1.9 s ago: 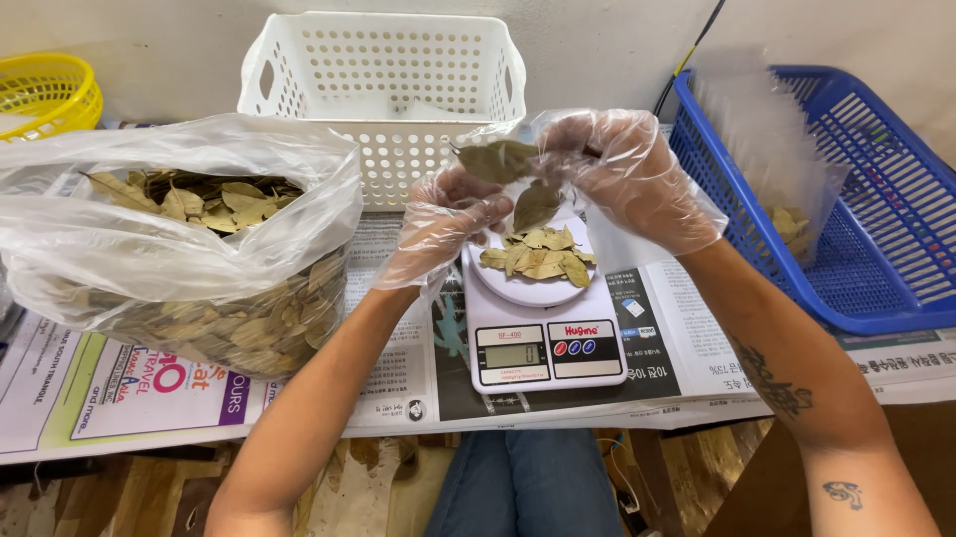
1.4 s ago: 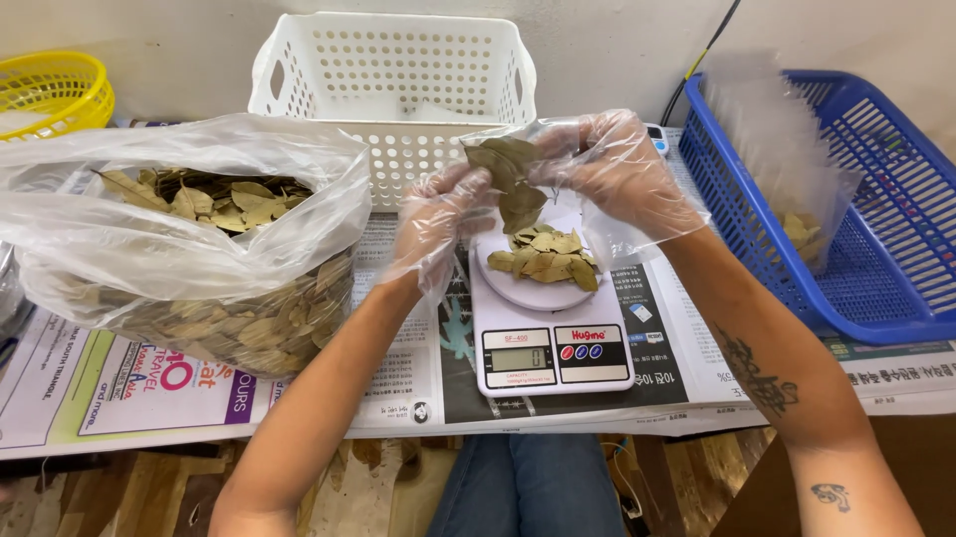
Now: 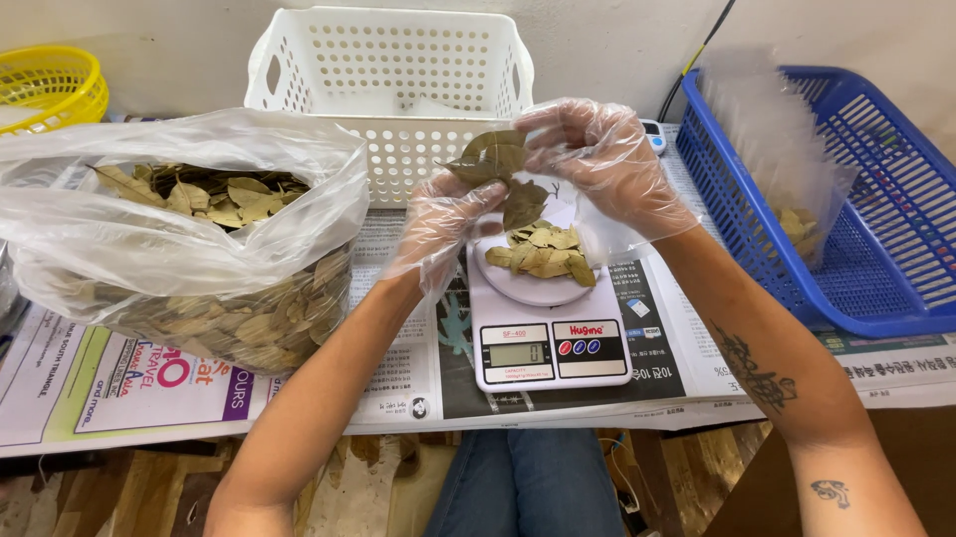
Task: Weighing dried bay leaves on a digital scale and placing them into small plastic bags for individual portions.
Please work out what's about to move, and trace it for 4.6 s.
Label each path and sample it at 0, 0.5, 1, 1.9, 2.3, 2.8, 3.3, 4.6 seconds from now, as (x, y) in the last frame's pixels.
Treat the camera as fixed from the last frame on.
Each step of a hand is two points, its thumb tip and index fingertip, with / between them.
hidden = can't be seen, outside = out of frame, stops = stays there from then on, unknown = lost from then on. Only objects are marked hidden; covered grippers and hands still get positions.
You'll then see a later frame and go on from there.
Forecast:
small clear bag with bay leaves: (508, 172) (505, 176) (507, 171) (484, 166) stops
small bunch of dried bay leaves: (550, 261) (550, 261) (550, 261) (550, 261) (550, 261) (550, 261) (554, 247) (622, 154)
left hand: (522, 185)/(509, 168) (484, 153)/(499, 162) (509, 184)/(498, 167) (479, 152)/(493, 155) (482, 160)/(488, 156) (478, 163)/(475, 148) (479, 163)/(473, 151) (479, 162)/(470, 161)
right hand: (519, 162)/(517, 131) (516, 152)/(520, 138) (513, 164)/(520, 145) (533, 150)/(521, 160) (532, 151)/(518, 174) (592, 250)/(589, 217) (582, 248)/(583, 239) (634, 143)/(638, 139)

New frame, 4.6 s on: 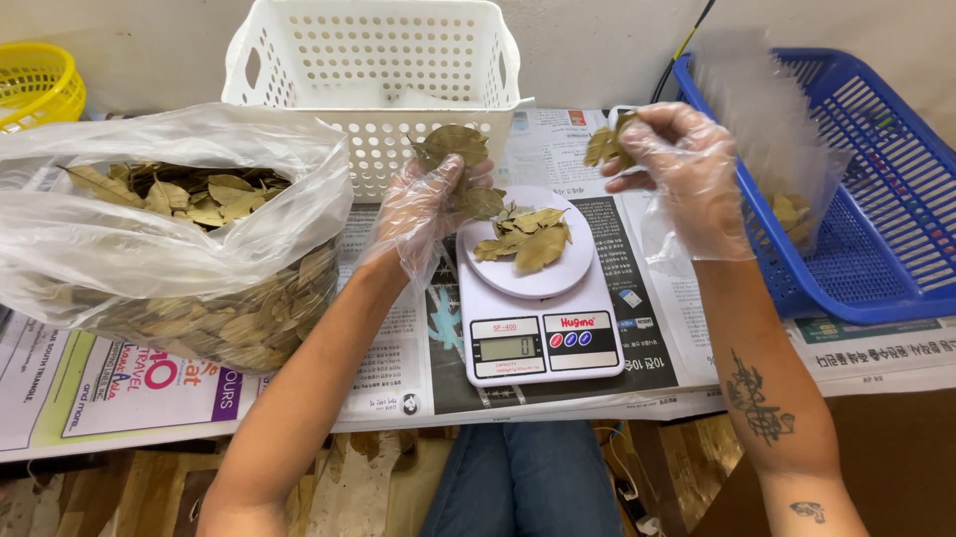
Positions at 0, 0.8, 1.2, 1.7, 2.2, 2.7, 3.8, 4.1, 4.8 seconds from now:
small clear bag with bay leaves: (469, 163) (474, 160) (482, 172) (483, 172) (494, 179) (505, 183) (500, 171) (508, 179) (499, 163)
small bunch of dried bay leaves: (609, 143) (590, 96) (578, 124) (574, 136) (552, 161) (538, 155) hidden hidden hidden
left hand: (465, 154)/(456, 154) (438, 144)/(473, 143) (421, 136)/(466, 148) (431, 137)/(465, 152) (438, 144)/(464, 159) (490, 172)/(483, 161) (506, 185)/(483, 163) (507, 188)/(489, 161) (521, 194)/(505, 175)
right hand: (623, 132)/(627, 127) (604, 93)/(615, 82) (570, 121)/(586, 106) (567, 140)/(578, 124) (548, 166)/(568, 144) (547, 158)/(569, 136) (586, 137)/(550, 150) (541, 173)/(533, 184) (521, 151)/(527, 163)

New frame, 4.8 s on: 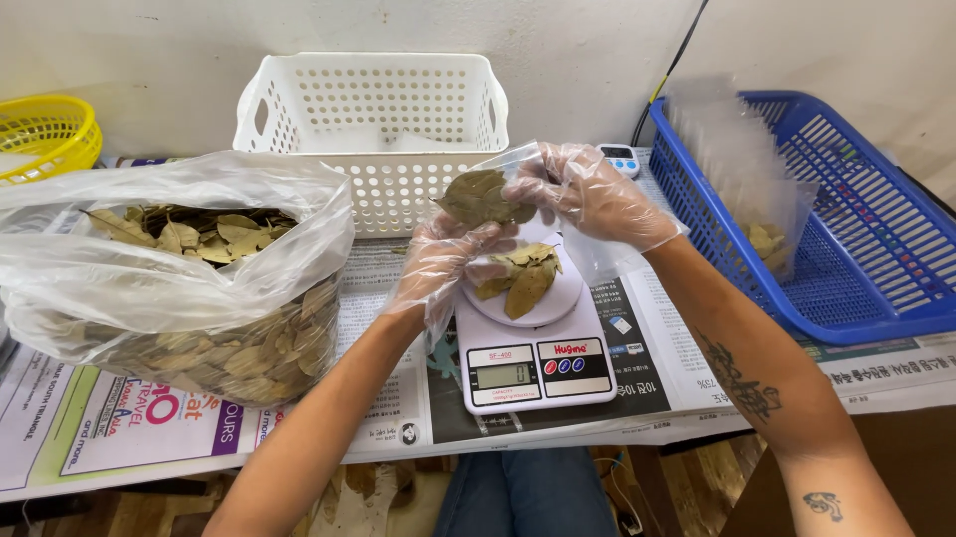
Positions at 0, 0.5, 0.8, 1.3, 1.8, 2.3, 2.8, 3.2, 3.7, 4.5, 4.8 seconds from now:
small clear bag with bay leaves: (490, 198) (489, 198) (490, 203) (498, 203) (492, 213) (491, 210) (491, 210) (491, 198) (474, 194) (479, 195) (471, 191)
left hand: (511, 227)/(496, 209) (508, 228)/(489, 207) (492, 201)/(481, 201) (485, 204)/(487, 201) (509, 211)/(499, 197) (517, 232)/(505, 214) (511, 238)/(502, 220) (508, 221)/(498, 204) (488, 209)/(479, 190) (505, 234)/(486, 209) (491, 223)/(469, 205)
right hand: (510, 187)/(516, 198) (515, 183)/(524, 194) (511, 205)/(530, 213) (508, 194)/(511, 182) (497, 213)/(507, 200) (491, 197)/(500, 184) (497, 207)/(499, 188) (493, 188)/(503, 173) (513, 180)/(522, 177) (501, 184)/(516, 184) (508, 162)/(513, 175)

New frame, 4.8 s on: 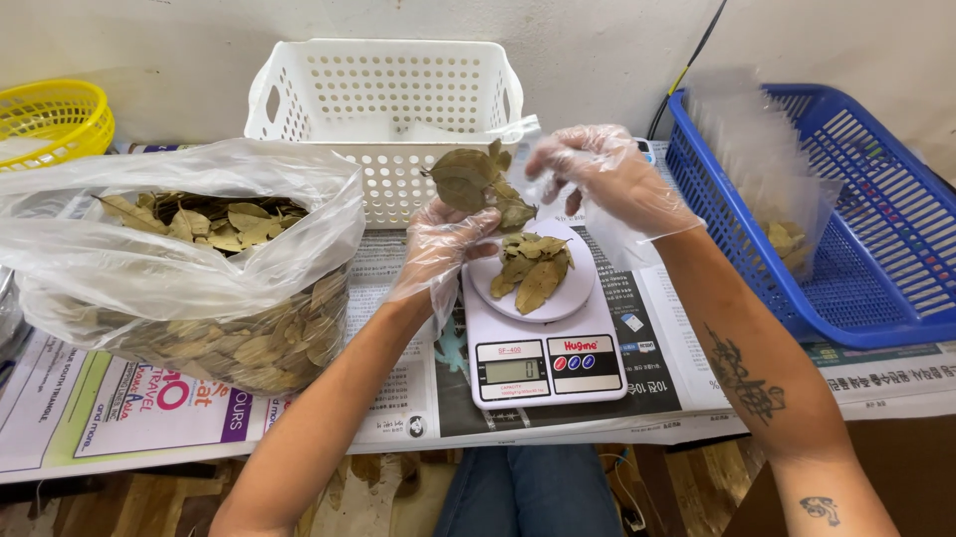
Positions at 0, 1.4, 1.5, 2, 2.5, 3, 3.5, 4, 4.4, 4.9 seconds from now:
small clear bag with bay leaves: (482, 183) (509, 213) (509, 215) (515, 216) (515, 217) (517, 202) (510, 215) (480, 186) (510, 191) (709, 128)
left hand: (502, 216)/(480, 198) (509, 214)/(498, 195) (512, 214)/(501, 196) (515, 222)/(504, 200) (515, 222)/(505, 201) (513, 223)/(505, 203) (504, 204)/(497, 189) (469, 185)/(463, 173) (501, 195)/(493, 186) (710, 148)/(693, 125)
right hand: (521, 154)/(526, 168) (505, 171)/(530, 214) (510, 159)/(535, 207) (518, 161)/(517, 172) (534, 188)/(531, 183) (518, 175)/(530, 172) (521, 198)/(532, 192) (524, 183)/(529, 130) (543, 208)/(549, 176) (751, 158)/(772, 126)

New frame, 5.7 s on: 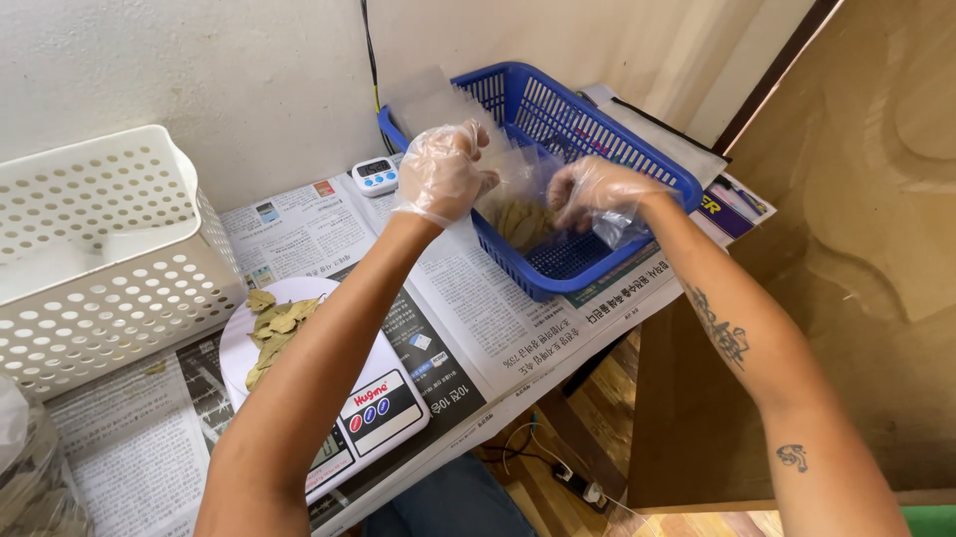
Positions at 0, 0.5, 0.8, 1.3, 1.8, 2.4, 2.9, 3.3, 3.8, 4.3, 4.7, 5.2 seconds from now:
left hand: (494, 184)/(481, 146) (510, 215)/(479, 136) (485, 181)/(478, 126) (505, 180)/(479, 126) (496, 202)/(465, 135) (496, 145)/(440, 103) (483, 114)/(434, 76) (416, 140)/(426, 115) (94, 241)/(109, 225) outside/(6, 294) outside outside
right hand: (554, 232)/(551, 206) (507, 256)/(518, 198) (486, 230)/(502, 181) (478, 227)/(499, 167) (515, 124)/(520, 148) (538, 148)/(501, 173) (551, 118)/(534, 158) (558, 101)/(553, 98) (337, 211)/(328, 202) (90, 255)/(91, 237) (134, 283)/(126, 243) (135, 280)/(126, 239)

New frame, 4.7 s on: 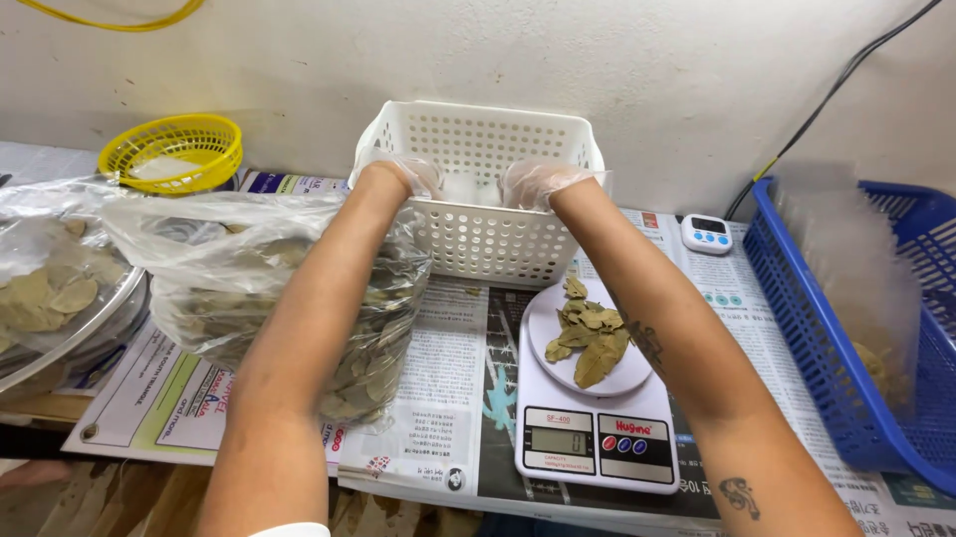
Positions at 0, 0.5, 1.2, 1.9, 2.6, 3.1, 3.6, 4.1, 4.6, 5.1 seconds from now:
empty small clear plastic bag: hidden (475, 192) (481, 165) (625, 275) (612, 264) (595, 288) (605, 299) (641, 229) (620, 244) (593, 257)
left hand: (429, 176)/(421, 180) (428, 176)/(414, 183) (449, 178)/(442, 171) (627, 219)/(625, 210) (595, 220)/(584, 211) (597, 265)/(570, 272) (631, 301)/(600, 243) (597, 291)/(582, 237) (557, 248)/(557, 231) (593, 279)/(579, 220)
right hand: (505, 222)/(508, 189) (505, 219)/(507, 186) (493, 160)/(500, 134) (665, 237)/(664, 245) (653, 231)/(650, 236) (625, 290)/(663, 219) (639, 285)/(645, 285) (694, 253)/(699, 254) (697, 261)/(669, 276) (797, 276)/(630, 235)

